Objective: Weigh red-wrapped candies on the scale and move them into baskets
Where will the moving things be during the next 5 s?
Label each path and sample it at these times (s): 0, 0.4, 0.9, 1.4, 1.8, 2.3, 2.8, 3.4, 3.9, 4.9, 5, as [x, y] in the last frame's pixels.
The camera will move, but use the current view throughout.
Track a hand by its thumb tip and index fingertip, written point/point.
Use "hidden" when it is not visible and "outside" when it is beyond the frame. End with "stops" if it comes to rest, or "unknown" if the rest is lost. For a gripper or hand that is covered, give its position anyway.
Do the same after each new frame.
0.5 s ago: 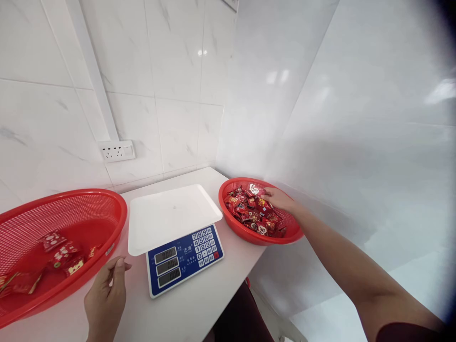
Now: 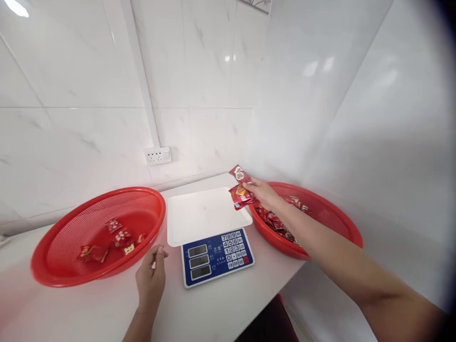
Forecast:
pink-red candy packet with yellow logo: [241, 197] [204, 209] stops
dark red candy packet with white label: [239, 175] [215, 194] [219, 200] [219, 213] stops
dark red candy packet with white label: hidden hidden hidden [234, 209] [228, 218] [230, 214] [204, 225] stops
right hand: [241, 184]/[239, 182] [219, 194]/[219, 198] [222, 199]/[222, 201] [226, 204]/[228, 203] [221, 194]/[221, 194] [231, 227]/[225, 214] [223, 208]/[217, 198] [295, 230]/[289, 212] [289, 216]/[285, 209] [277, 210]/[273, 204] [280, 207]/[279, 204]

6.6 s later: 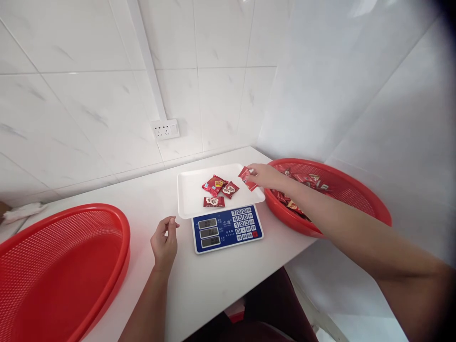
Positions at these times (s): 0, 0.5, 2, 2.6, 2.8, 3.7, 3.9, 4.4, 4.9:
pink-red candy packet with yellow logo: [214, 185] [214, 185] [214, 185] [214, 185] [214, 185] [214, 185] [214, 185] [217, 184] [239, 160]
red candy packet with black-and-white lettering: [248, 178] [235, 179] stops
red candy packet with yellow lettering: hidden hidden [305, 178] [238, 197] stops
left hand: [172, 220]/[174, 219] [172, 221]/[173, 219] [174, 220]/[175, 219] [172, 221]/[174, 220] [172, 221]/[174, 220] [173, 220]/[175, 219] [173, 223]/[174, 220] [218, 183]/[215, 177] [245, 167]/[237, 148]
right hand: [244, 179]/[243, 175] [269, 171]/[264, 167] [301, 181]/[297, 178] [256, 185]/[248, 175] [283, 195]/[277, 186] [289, 219]/[287, 209] [290, 217]/[288, 208] [292, 221]/[289, 211] [293, 223]/[288, 210]

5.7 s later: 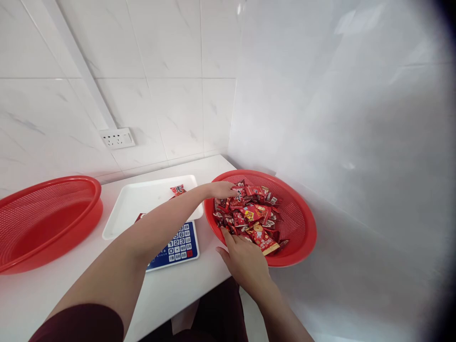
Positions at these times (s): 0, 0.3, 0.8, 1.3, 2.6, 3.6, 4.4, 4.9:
red candy packet with black-and-white lettering: [238, 194] [203, 186] [155, 204] stops
small red candy: hidden hidden hidden hidden hidden [234, 213] [167, 196] [167, 196]
left hand: [240, 195]/[239, 196] [204, 186]/[203, 190] [151, 203]/[150, 195] [135, 208]/[144, 197] [234, 235]/[234, 223] [234, 221]/[232, 215] [73, 232]/[82, 228] [79, 245]/[90, 244]

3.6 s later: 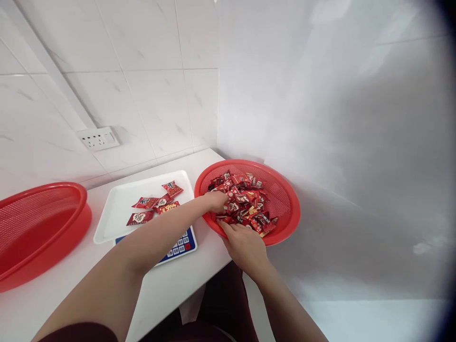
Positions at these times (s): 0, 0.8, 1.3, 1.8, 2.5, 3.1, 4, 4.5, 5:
dark red candy packet with white label: [140, 218] [140, 218] [140, 218] [135, 221] [130, 206] outside hidden hidden hidden
small red candy: [228, 204] [160, 194] [160, 194] [160, 194] [160, 194] [160, 194] [145, 185] hidden hidden
left hand: [228, 211]/[226, 205] [60, 239]/[71, 235] [69, 252]/[82, 251] [135, 223]/[141, 215] [138, 210]/[138, 206] [145, 209]/[144, 188] [132, 191]/[139, 184] [53, 225]/[33, 215] [106, 248]/[107, 242]

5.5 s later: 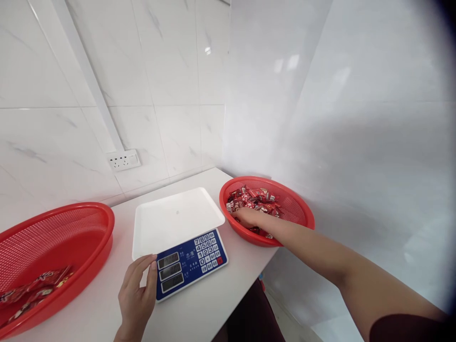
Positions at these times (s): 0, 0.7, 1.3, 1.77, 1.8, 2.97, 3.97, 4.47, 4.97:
red candy with white dots: hidden [203, 198] [175, 217] [172, 223] stops
small orange-red candy: hidden [214, 201] [204, 214] [196, 223] stops
small dark red and silver candy: hidden hidden hidden [198, 208] [199, 207] [180, 232] stops
left hand: [153, 263]/[156, 257] [150, 264]/[154, 259] [142, 265]/[146, 261] [141, 264]/[146, 260] [141, 264]/[146, 260] [140, 264]/[145, 260] [116, 266]/[121, 259] [123, 263]/[127, 257] [125, 263]/[129, 257]

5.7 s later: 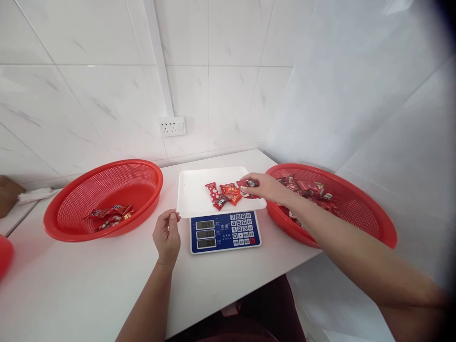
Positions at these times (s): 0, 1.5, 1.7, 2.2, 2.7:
bunch of small dark red candies: [248, 185] [236, 193] stops
right hand: [243, 189]/[239, 183] [249, 196]/[248, 176] [274, 202]/[272, 186] [285, 219]/[283, 209] [285, 219]/[282, 208]

